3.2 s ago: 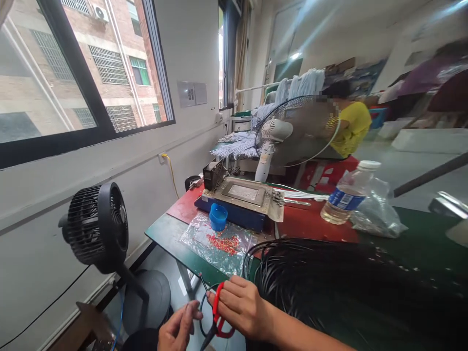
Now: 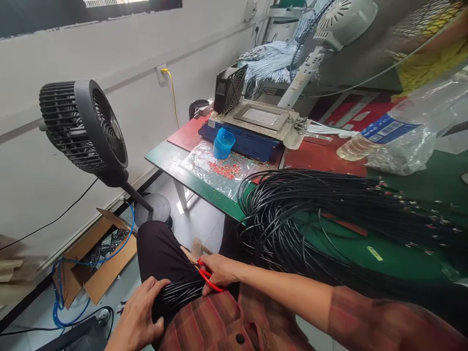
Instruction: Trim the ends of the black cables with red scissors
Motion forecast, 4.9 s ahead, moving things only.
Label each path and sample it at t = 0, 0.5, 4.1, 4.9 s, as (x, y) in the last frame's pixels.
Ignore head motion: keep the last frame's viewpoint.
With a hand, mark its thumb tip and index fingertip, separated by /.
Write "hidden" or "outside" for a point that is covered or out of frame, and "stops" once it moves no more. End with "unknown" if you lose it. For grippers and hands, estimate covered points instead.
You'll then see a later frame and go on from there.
red-handled scissors: (205, 273) (202, 255) hidden (209, 215)
bundle of black cables: (181, 292) (178, 274) hidden (170, 227)
left hand: (152, 317)/(168, 284) (145, 281)/(145, 262) unknown
right hand: (207, 298)/(204, 273) (196, 274)/(200, 257) unknown

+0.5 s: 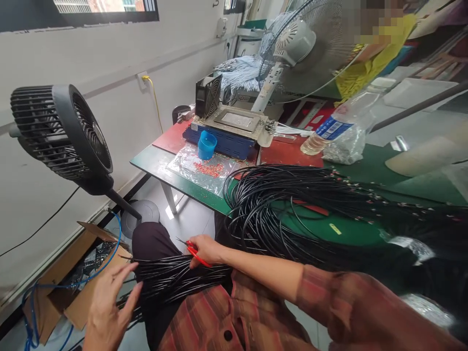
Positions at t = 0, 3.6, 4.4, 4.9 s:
red-handled scissors: (195, 253) hidden (199, 211) (194, 215)
bundle of black cables: (172, 276) hidden (161, 227) (147, 230)

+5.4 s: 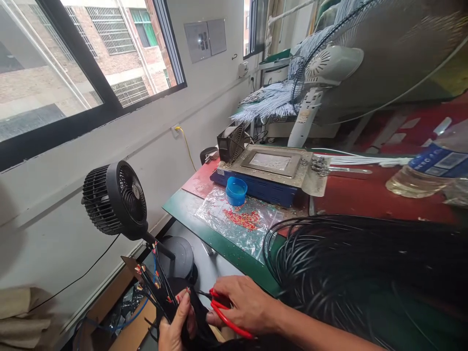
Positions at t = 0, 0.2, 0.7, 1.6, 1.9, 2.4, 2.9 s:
red-handled scissors: (222, 307) (222, 308) (224, 305) (225, 289) (228, 287) (228, 287) (228, 281)
bundle of black cables: (165, 298) (168, 298) (170, 292) (184, 291) stops
left hand: (187, 292)/(188, 290) (190, 292)/(191, 291) (194, 288)/(195, 286) (208, 293)/(207, 291) (208, 293)/(209, 295) (210, 296)/(212, 298) (206, 294)/(207, 293)
right hand: (208, 320)/(225, 312) (208, 319)/(231, 315) (216, 313)/(236, 313) (210, 295)/(223, 304) (211, 283)/(212, 305) (211, 284)/(227, 306) (212, 280)/(226, 300)

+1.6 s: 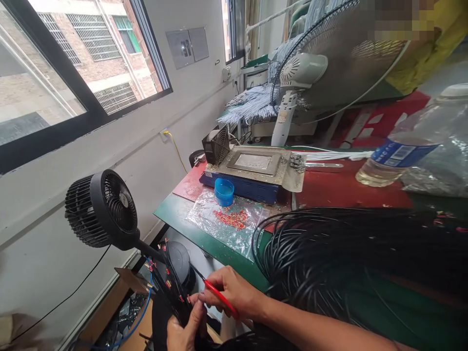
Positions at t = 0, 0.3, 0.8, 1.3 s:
right hand: (200, 300)/(214, 307) (201, 288)/(204, 310) (201, 288)/(218, 309) (201, 285)/(216, 303)

